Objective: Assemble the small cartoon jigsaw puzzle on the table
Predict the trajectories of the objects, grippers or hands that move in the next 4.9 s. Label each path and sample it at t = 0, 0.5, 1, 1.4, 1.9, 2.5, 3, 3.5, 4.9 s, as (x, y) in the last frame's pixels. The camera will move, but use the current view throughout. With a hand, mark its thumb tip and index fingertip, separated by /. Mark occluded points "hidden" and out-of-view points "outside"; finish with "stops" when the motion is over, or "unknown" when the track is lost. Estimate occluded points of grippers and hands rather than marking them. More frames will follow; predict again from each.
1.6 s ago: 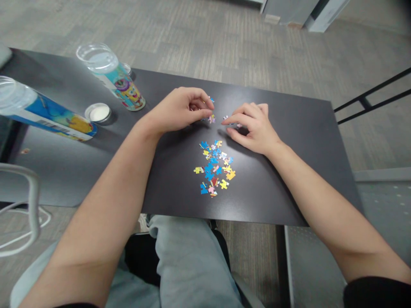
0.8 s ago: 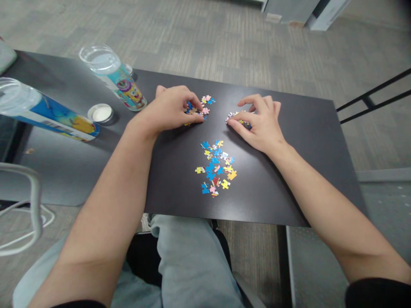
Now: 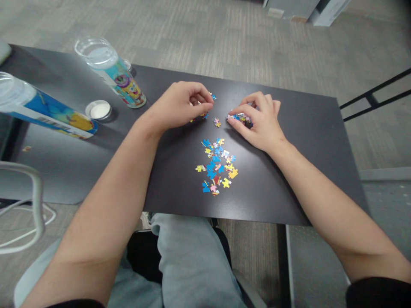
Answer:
left hand: (217, 111)/(210, 108) (209, 118)/(202, 107) (208, 111)/(202, 104) (216, 119)/(211, 103) (215, 121)/(208, 112) (217, 131)/(216, 122) (213, 124)/(210, 121) (212, 121)/(207, 112) (211, 114)/(209, 115)
right hand: (226, 120)/(229, 116) (225, 122)/(227, 124) (224, 124)/(224, 119) (221, 132)/(218, 125) (224, 124)/(225, 118) (221, 127)/(221, 121) (222, 126)/(222, 122) (220, 133)/(222, 116) (227, 124)/(225, 110)

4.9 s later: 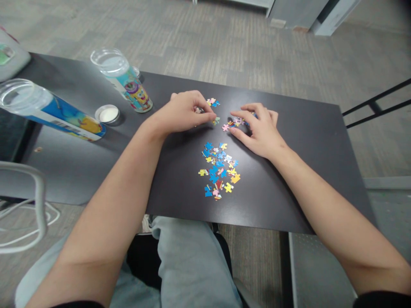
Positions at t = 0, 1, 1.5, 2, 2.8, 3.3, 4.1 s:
left hand: (215, 119)/(213, 119) (210, 115)/(206, 101) (211, 120)/(209, 118) (209, 115)/(207, 111) (215, 117)/(215, 108) (213, 118)/(209, 114) (216, 114)/(209, 117)
right hand: (231, 129)/(229, 115) (230, 127)/(226, 118) (231, 127)/(228, 117) (229, 129)/(224, 122) stops

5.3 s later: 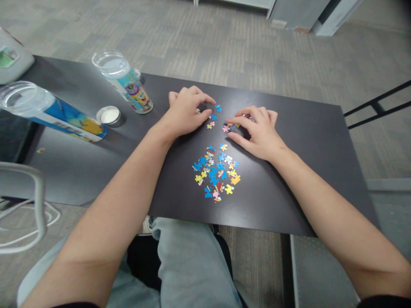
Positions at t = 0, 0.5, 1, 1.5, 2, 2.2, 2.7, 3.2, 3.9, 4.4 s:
pile of multicolored puzzle pieces: (237, 124) (237, 124) (237, 124) (237, 124) (246, 121) (239, 122) (229, 125) (232, 121) (234, 117) (230, 116)
left hand: (207, 113)/(215, 109) (217, 116)/(218, 111) (218, 120)/(220, 117) (215, 135)/(211, 130) (209, 126)/(204, 109) (206, 108)/(198, 101) (194, 105)/(191, 104) (194, 98)/(194, 101) (197, 95)/(196, 101) (198, 125)/(199, 110)
right hand: (227, 133)/(225, 124) (227, 133)/(224, 124) (227, 133)/(225, 123) (227, 133)/(225, 122) (234, 123)/(243, 107) (224, 140)/(234, 107) (222, 139)/(226, 114) (214, 121)/(211, 111) (216, 119)/(221, 103) (216, 120)/(212, 110)

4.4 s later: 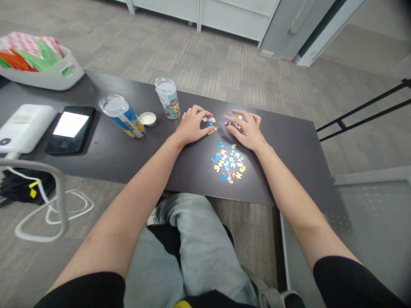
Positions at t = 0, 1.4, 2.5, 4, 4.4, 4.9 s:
pile of multicolored puzzle pieces: (236, 124) (245, 125) stops
yellow puzzle piece: hidden (211, 139) (209, 147) (196, 143) (196, 143) hidden
left hand: (211, 129)/(212, 118) (203, 141)/(205, 139) (203, 150)/(205, 147) (189, 139)/(194, 139) (186, 136)/(193, 134) (190, 138)/(193, 136)
right hand: (226, 126)/(222, 119) (215, 140)/(211, 136) (210, 146)/(213, 146) (213, 160)/(205, 154) (209, 165)/(198, 146) (223, 139)/(214, 131)

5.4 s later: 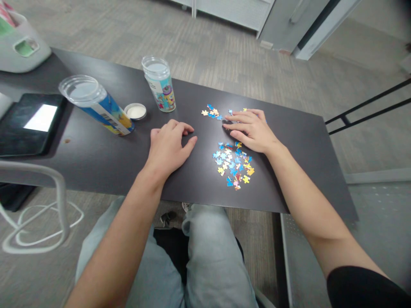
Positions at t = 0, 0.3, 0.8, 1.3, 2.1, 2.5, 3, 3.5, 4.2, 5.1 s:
pile of multicolored puzzle pieces: (253, 120) (253, 120) (253, 120) (253, 120) (253, 120) (253, 120) (253, 120) (253, 120) (253, 120) (237, 123)
left hand: (191, 138)/(192, 134) (195, 139)/(195, 134) (196, 138)/(198, 133) (199, 140)/(200, 133) (200, 139)/(201, 131) (194, 121)/(199, 113) (202, 118)/(205, 115) (203, 132)/(206, 124) (207, 125)/(212, 124) (213, 141)/(210, 125)
right hand: (229, 133)/(220, 130) (220, 134)/(212, 125) (213, 140)/(204, 123) (226, 130)/(218, 128) (213, 140)/(204, 130) (216, 131)/(209, 125) (216, 129)/(211, 125) (218, 131)/(218, 131) (217, 140)/(213, 142) (227, 125)/(222, 122)

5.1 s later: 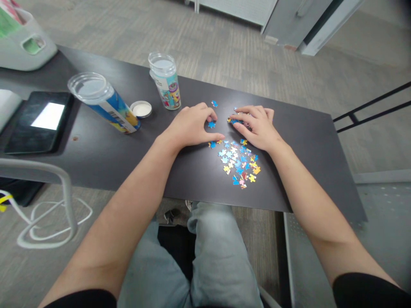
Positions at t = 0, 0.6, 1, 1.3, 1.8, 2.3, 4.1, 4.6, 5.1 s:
pile of blue and yellow puzzle pieces: (240, 163) (240, 163) (240, 163) (240, 163) (240, 163) (242, 164) hidden (222, 136) (222, 136)
pile of multicolored puzzle pieces: (243, 121) (261, 118) (241, 117) (253, 117) (261, 115) (269, 118) outside stops
left hand: (218, 139)/(215, 123) (222, 143)/(218, 141) (224, 130)/(219, 131) (219, 121)/(215, 125) (218, 121)/(214, 126) (230, 137)/(225, 123) unknown
right hand: (233, 123)/(227, 119) (221, 119)/(216, 113) (228, 126)/(236, 104) (225, 117)/(222, 105) (251, 118)/(246, 110) (258, 118)/(262, 107) unknown

